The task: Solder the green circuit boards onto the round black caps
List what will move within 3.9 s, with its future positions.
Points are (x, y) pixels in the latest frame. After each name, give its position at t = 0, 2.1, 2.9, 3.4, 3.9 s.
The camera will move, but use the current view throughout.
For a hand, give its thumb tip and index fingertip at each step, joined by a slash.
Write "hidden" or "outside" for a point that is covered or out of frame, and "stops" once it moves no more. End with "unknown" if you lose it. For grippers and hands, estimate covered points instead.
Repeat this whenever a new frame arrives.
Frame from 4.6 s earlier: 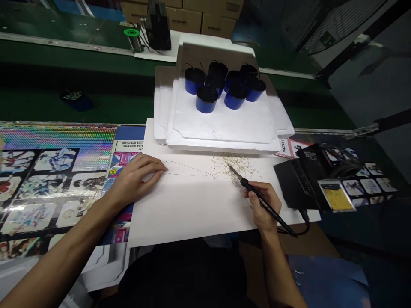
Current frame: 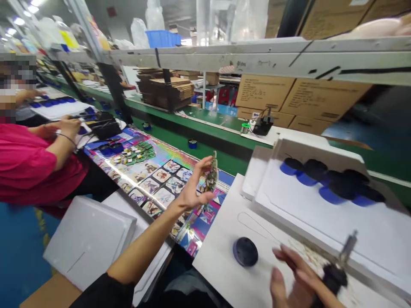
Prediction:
black soldering iron: (336, 272) (240, 195) (258, 212) (254, 205) (259, 194)
bunch of green circuit boards: (211, 175) (206, 174) (236, 198) (235, 194) (240, 186)
left hand: (214, 194)/(209, 157) (198, 156)/(200, 169) (226, 177)/(224, 196) (223, 173)/(228, 193) (228, 162)/(235, 185)
right hand: (260, 260)/(285, 262) (230, 184)/(233, 185) (241, 192)/(250, 199) (237, 189)/(246, 196) (245, 178)/(255, 187)

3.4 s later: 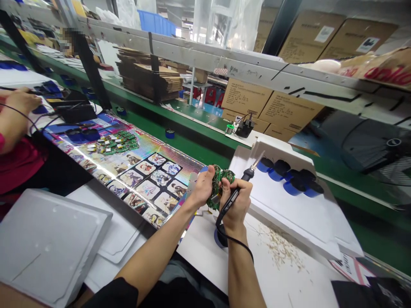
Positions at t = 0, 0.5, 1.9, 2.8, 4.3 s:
black soldering iron: (236, 193) (241, 184) (265, 204) (255, 206) (278, 247)
bunch of green circuit boards: (218, 187) (224, 180) (191, 185) stops
green circuit board with battery: hidden hidden (237, 188) (230, 193) (247, 220)
left hand: (213, 165)/(214, 185) (217, 156)/(220, 177) (234, 190)/(218, 200) (228, 199)/(221, 195) (249, 226)/(235, 222)
right hand: (223, 180)/(230, 186) (230, 171)/(237, 179) (245, 186)/(261, 195) (237, 194)/(243, 198) (242, 235)/(258, 243)

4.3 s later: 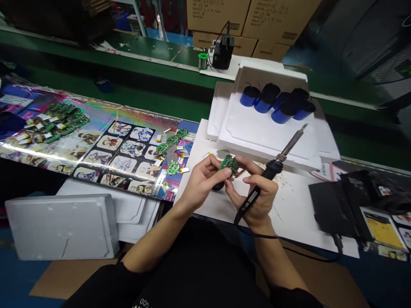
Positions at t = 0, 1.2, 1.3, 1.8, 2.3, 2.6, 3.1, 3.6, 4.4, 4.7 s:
black soldering iron: (263, 181) (246, 191) (245, 191) (249, 185) (247, 183) (246, 183) (246, 182) (241, 183) (246, 184) (247, 183)
green circuit board with battery: (229, 165) (227, 185) (227, 186) (226, 183) (225, 182) (225, 182) (225, 181) (223, 182) (225, 184) (226, 184)
left hand: (231, 171)/(218, 171) (224, 185)/(223, 184) (225, 185)/(223, 184) (226, 185)/(224, 184) (225, 185)/(223, 183) (225, 184)/(223, 182) (225, 183)/(223, 183) (223, 180)/(221, 182) (224, 187)/(225, 185) (224, 183)/(224, 181)
right hand: (227, 180)/(242, 183) (230, 194)/(230, 187) (230, 194)/(229, 187) (230, 188)/(234, 185) (227, 186)/(232, 182) (227, 186)/(231, 182) (227, 184)/(232, 181) (224, 186)/(226, 183) (228, 186)/(229, 184) (229, 185)/(230, 183)

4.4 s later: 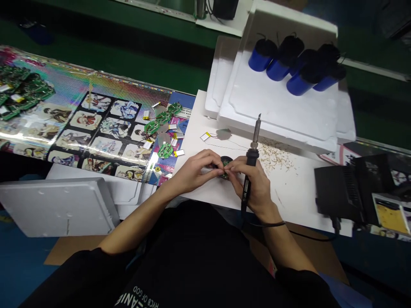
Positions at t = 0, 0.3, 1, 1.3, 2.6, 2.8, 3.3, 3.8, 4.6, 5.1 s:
black soldering iron: (250, 169) (252, 169) (251, 170) (281, 179) (276, 189) (275, 189) (276, 189) (285, 186) (251, 174) (250, 177)
right hand: (229, 171)/(230, 170) (230, 170)/(232, 169) (229, 171)/(230, 171) (259, 183)/(263, 171) (260, 186)/(261, 180) (259, 186)/(260, 180) (263, 187)/(263, 180) (271, 187)/(275, 169) (229, 174)/(235, 169) (234, 179)/(233, 176)

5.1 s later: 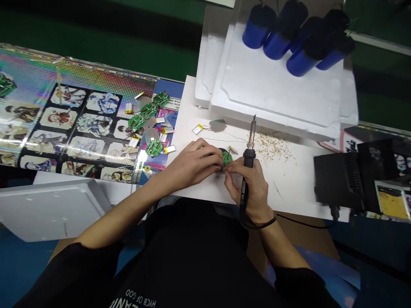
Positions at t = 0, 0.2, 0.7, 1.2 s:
black soldering iron: (247, 173) (282, 189) (280, 221) (272, 215)
right hand: (230, 174)/(228, 172) (266, 185)/(268, 171) (262, 205)/(265, 199) (257, 201)/(257, 196)

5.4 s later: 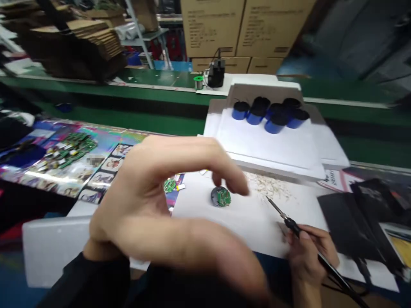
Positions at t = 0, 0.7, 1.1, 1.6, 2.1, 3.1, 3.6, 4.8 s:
black soldering iron: (307, 243) (305, 233) (293, 225) (293, 225) (294, 224) (268, 230) (268, 230) (279, 230)
round black and blue cap: (220, 198) (206, 184) (180, 117) (173, 119) stops
round black and blue cap: (240, 110) (240, 110) (240, 110) (240, 110) (216, 165) (223, 204) (223, 204) hidden
green circuit board with battery: (223, 198) (207, 182) (181, 114) (173, 116) stops
green circuit board with battery: hidden (219, 168) (219, 168) (219, 168) (219, 168) (219, 168) (201, 167) (243, 204)
right hand: (297, 227)/(299, 226) (290, 216)/(292, 213) (287, 218)/(286, 216) unknown

